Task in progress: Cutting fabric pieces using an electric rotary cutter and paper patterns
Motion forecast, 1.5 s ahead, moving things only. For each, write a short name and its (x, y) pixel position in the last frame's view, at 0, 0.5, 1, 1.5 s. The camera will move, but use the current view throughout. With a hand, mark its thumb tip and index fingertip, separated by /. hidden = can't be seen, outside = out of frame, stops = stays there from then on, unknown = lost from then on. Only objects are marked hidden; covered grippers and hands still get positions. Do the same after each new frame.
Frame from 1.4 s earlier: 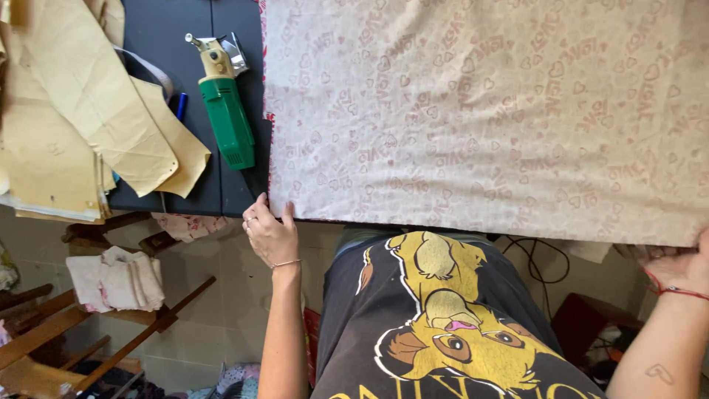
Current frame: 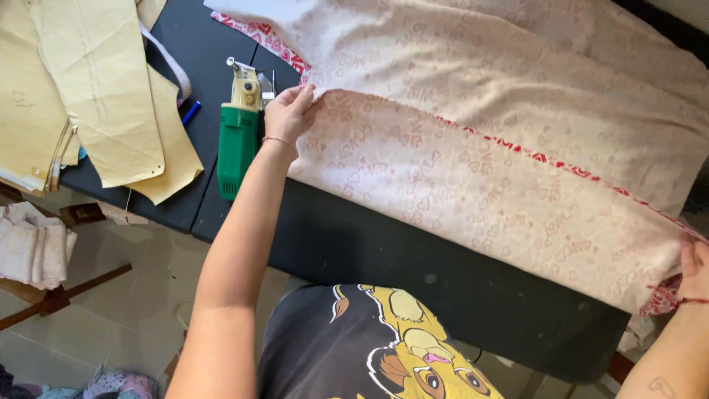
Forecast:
pink heart-print fabric: (498, 139) (482, 135) (469, 124) (484, 129)
left hand: (311, 87)/(313, 87) (347, 85)/(323, 47) (405, 133)/(415, 90) (418, 170)/(420, 137)
right hand: (672, 281)/(690, 238) (674, 237)/(683, 248) (486, 173)/(508, 148) (432, 170)/(451, 144)

